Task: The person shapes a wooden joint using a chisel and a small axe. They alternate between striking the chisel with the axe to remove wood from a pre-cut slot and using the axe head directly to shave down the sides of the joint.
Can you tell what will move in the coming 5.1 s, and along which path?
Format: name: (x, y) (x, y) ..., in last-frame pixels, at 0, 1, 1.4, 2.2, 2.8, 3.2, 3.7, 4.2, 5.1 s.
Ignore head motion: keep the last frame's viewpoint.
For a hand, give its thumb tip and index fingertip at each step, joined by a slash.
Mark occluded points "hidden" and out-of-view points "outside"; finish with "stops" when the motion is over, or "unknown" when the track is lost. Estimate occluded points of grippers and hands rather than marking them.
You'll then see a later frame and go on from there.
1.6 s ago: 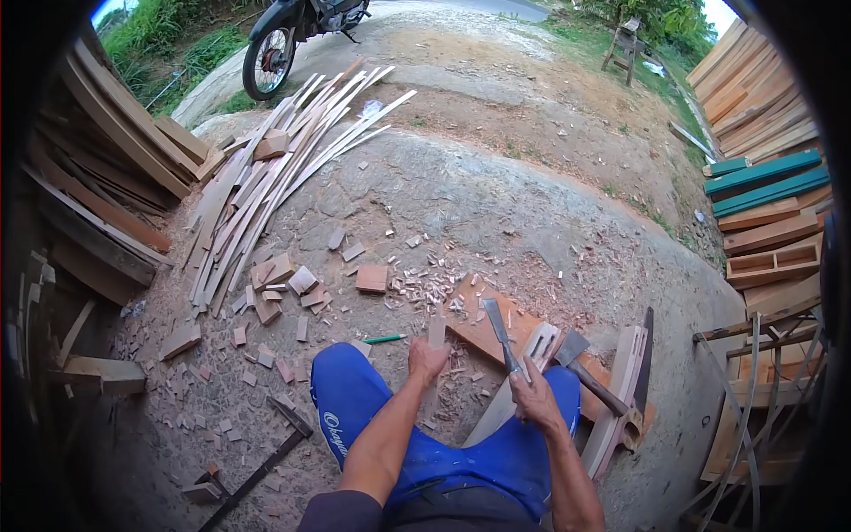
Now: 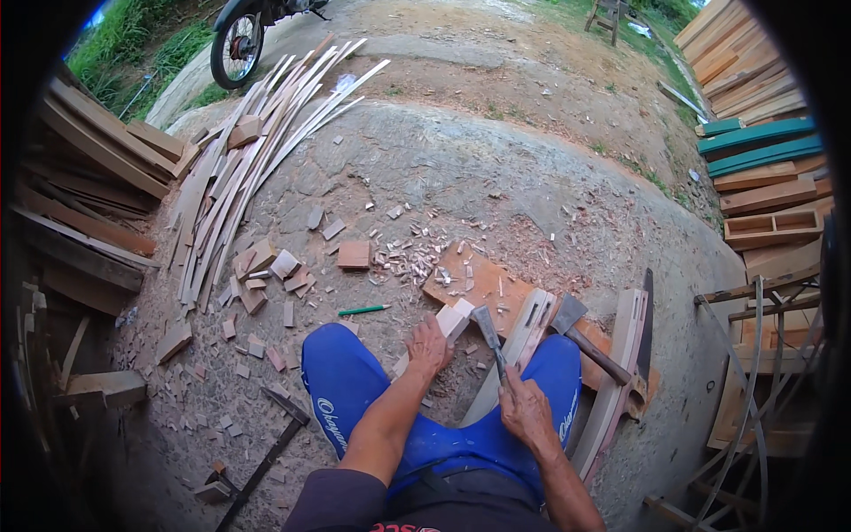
metal chisel: (496, 348) (495, 346) (495, 346) (492, 343) (491, 337) (487, 333) (495, 326) (496, 342) (492, 349)
right hand: (503, 393)/(509, 368) (509, 385)/(512, 363) (507, 378)/(508, 358) (507, 374)/(508, 356) (509, 368)/(508, 350) (497, 357)/(498, 339) (509, 353)/(520, 337) (502, 385)/(515, 357) (501, 391)/(508, 364)

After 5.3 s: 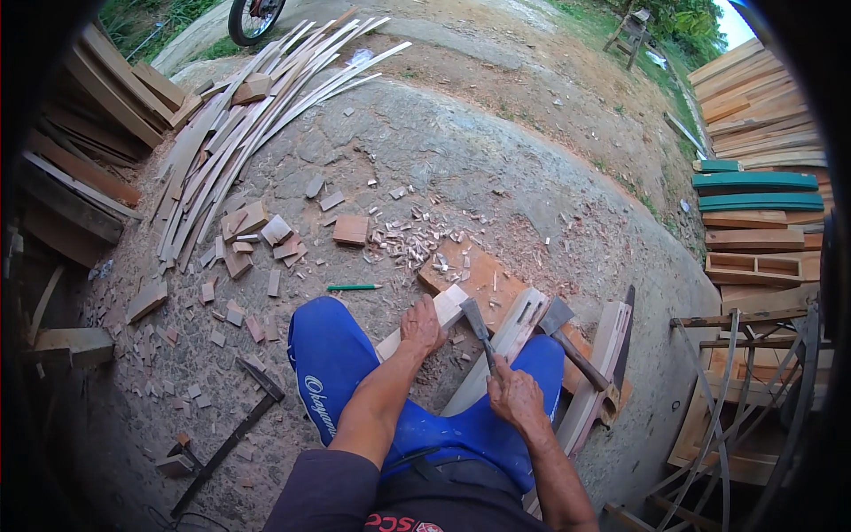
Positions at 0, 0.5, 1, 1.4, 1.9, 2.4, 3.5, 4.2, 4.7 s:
metal chisel: (484, 340) (485, 338) (485, 342) (486, 336) (484, 336) (483, 334) (507, 330) (609, 440) (591, 437)
short wooden piece with tenons: (423, 322) (424, 323) (423, 319) (417, 319) (419, 320) (417, 318) (421, 315) (496, 306) (472, 295)
left hand: (440, 328)/(427, 300) (440, 329)/(428, 307) (437, 326)/(426, 304) (435, 325)/(426, 304) (435, 324)/(427, 305) (430, 320)/(425, 304) (438, 328)/(430, 299) (507, 291)/(504, 277) (478, 272)/(474, 267)
right hand: (491, 382)/(498, 357) (490, 384)/(497, 361) (488, 379)/(495, 357) (492, 370)/(497, 349) (493, 371)/(496, 350) (490, 368)/(492, 345) (511, 357)/(516, 338) (585, 447)/(583, 455) (577, 444)/(588, 445)

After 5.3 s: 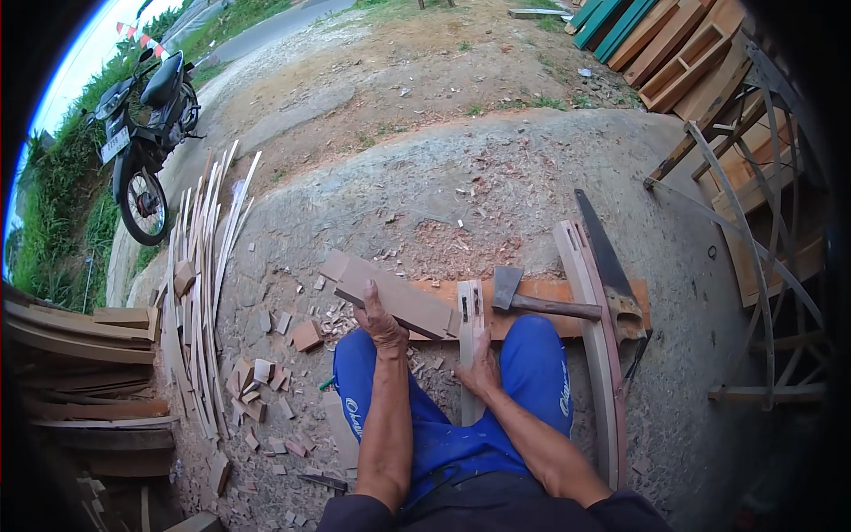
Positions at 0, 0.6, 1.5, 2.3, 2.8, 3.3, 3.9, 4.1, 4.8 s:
short wooden piece with tenons: (391, 295) (435, 301) (446, 294) (460, 296) (473, 327) (473, 272) (473, 268) (478, 273) (470, 293)
small axe with wooden handle: (537, 302) (537, 302) (533, 298) (549, 271) (590, 297) (557, 297) (524, 299) (566, 258) (520, 289)
left hand: (366, 285)/(372, 279) (405, 269)/(423, 266) (456, 296)/(443, 275) (474, 304)/(466, 291) (484, 328)/(474, 304) (489, 279)/(475, 248) (504, 283)/(499, 259) (490, 279)/(484, 252) (502, 280)/(495, 259)
right hand: (456, 370)/(490, 329) (470, 351)/(483, 315) (525, 309)/(537, 295) (547, 282)/(552, 291) (564, 314)/(575, 293) (550, 324)/(563, 277) (537, 317)/(528, 276) (563, 298)/(567, 250) (530, 303)/(521, 279)

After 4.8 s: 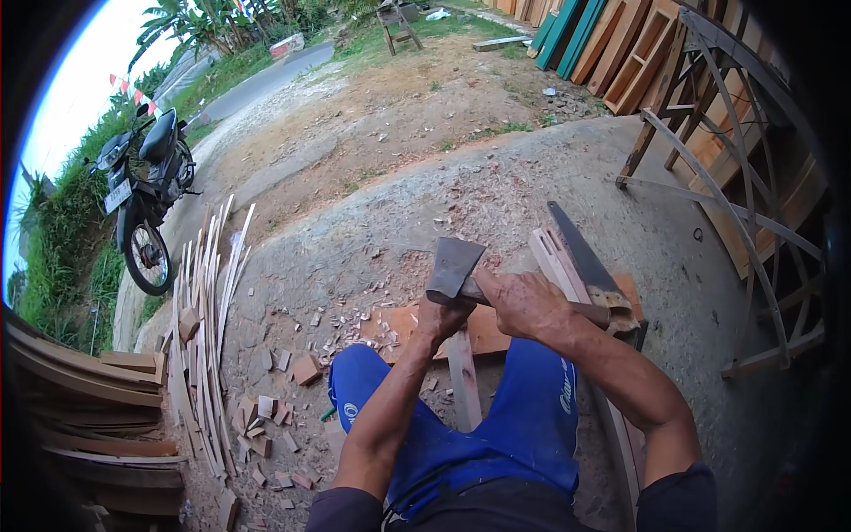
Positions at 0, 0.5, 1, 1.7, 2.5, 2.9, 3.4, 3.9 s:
short wooden piece with tenons: (448, 306) (450, 305) (451, 309) (450, 355) (460, 344) (468, 309) (461, 301) (463, 308)
small axe with wooden handle: (485, 287) (482, 285) (511, 290) (540, 338) (543, 332) (552, 318) (519, 357) (505, 355)
long slotted wooden rail: (468, 372) (468, 372) (468, 372) (468, 372) (468, 372) (468, 372) (462, 353) (466, 359)
left hand: (477, 289)/(468, 270) (472, 296)/(466, 285) (468, 335)/(444, 311) (471, 369)/(452, 364) (474, 361)/(455, 352) (418, 312)/(431, 311) (454, 259)/(465, 288) (455, 259)/(466, 294)
right hand: (499, 300)/(486, 278) (502, 298)/(494, 277) (524, 311)/(525, 294) (532, 351)/(547, 332) (534, 339)/(551, 327) (554, 322)/(556, 332) (528, 358)/(524, 349) (503, 345)/(502, 342)

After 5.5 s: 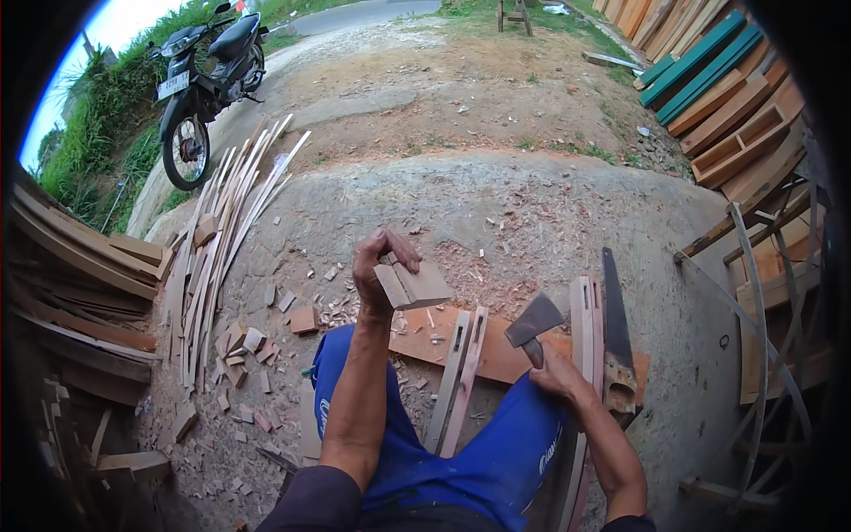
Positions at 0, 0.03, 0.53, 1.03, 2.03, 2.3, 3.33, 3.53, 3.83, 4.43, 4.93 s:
short wooden piece with tenons: (415, 285) (416, 289) (439, 313) (495, 316) (425, 327) (428, 323) (466, 325) (466, 326) (468, 326) (473, 341) (477, 352)
small axe with wooden handle: (540, 348) (541, 347) (558, 355) (557, 368) (539, 341) (538, 338) (488, 333) (488, 331) (495, 330) (498, 329) (535, 330)
long slotted wooden rail: (448, 379) (448, 379) (448, 379) (448, 379) (448, 379) (448, 379) (448, 379) (448, 379) (448, 379) (452, 398) (451, 392)
left hand: (377, 233)/(400, 259) (376, 238)/(399, 264) (378, 266)/(389, 287) (414, 273)/(428, 278) (434, 344)/(432, 321) (439, 345)/(435, 329) (474, 335)/(475, 316) (472, 340)/(470, 327) (479, 338)/(476, 311) (482, 382)/(452, 374) (480, 384)/(451, 372)
right hand: (533, 372)/(533, 352) (537, 366)/(540, 347) (513, 337)/(512, 321) (556, 335)/(551, 323) (531, 351)/(541, 332) (526, 347)/(541, 338) (510, 360)/(504, 324) (512, 357)/(508, 329) (515, 361)/(518, 335) (525, 357)/(522, 336) (532, 338)/(543, 335)

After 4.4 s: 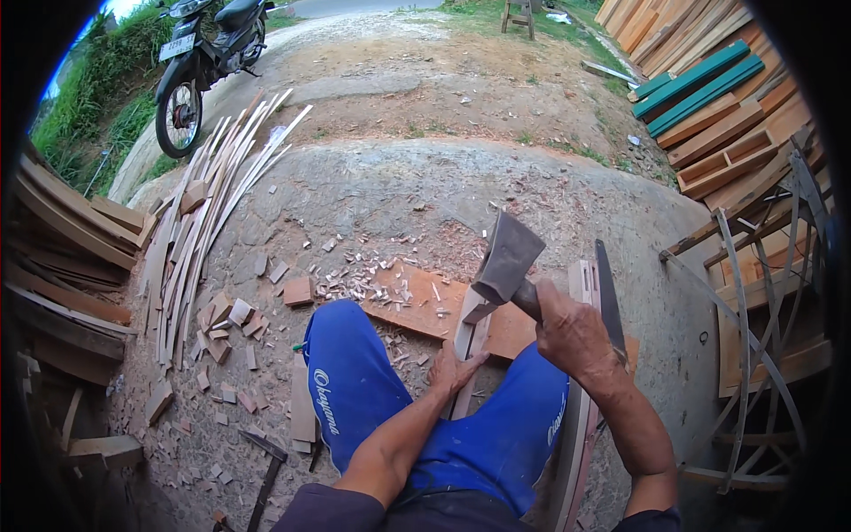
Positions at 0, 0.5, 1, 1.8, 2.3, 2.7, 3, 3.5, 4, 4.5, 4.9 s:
short wooden piece with tenons: (473, 319) (476, 326) (460, 370) (457, 377) (471, 361) (476, 334) (478, 329) (480, 318) (477, 317) (467, 314) (470, 330)
small axe with wooden handle: (524, 293) (544, 310) (538, 347) (499, 278) (506, 313) (532, 315) (540, 315) (540, 315) (540, 315) (540, 315) (530, 309)
long slotted wooden rail: (457, 372) (457, 369) (446, 396) (442, 404) (450, 393) (457, 372) (456, 374) (457, 374) (454, 367) (454, 358) (458, 347)
left hand: (486, 358)/(452, 351) (484, 360)/(451, 349) (468, 396)/(449, 373) (464, 403)/(448, 382) (473, 383)/(451, 365) (478, 357)/(458, 361) (476, 352)/(460, 360) (477, 350)/(461, 361) stops
right hand: (548, 320)/(548, 299) (542, 311)/(550, 311) (538, 353)/(530, 334) (516, 290)/(510, 279) (522, 319)/(514, 306) (522, 322)/(536, 315) (500, 283)/(508, 271) (500, 289)/(500, 273) (493, 287)/(494, 269) (506, 279)/(509, 267) (534, 319)/(540, 298)

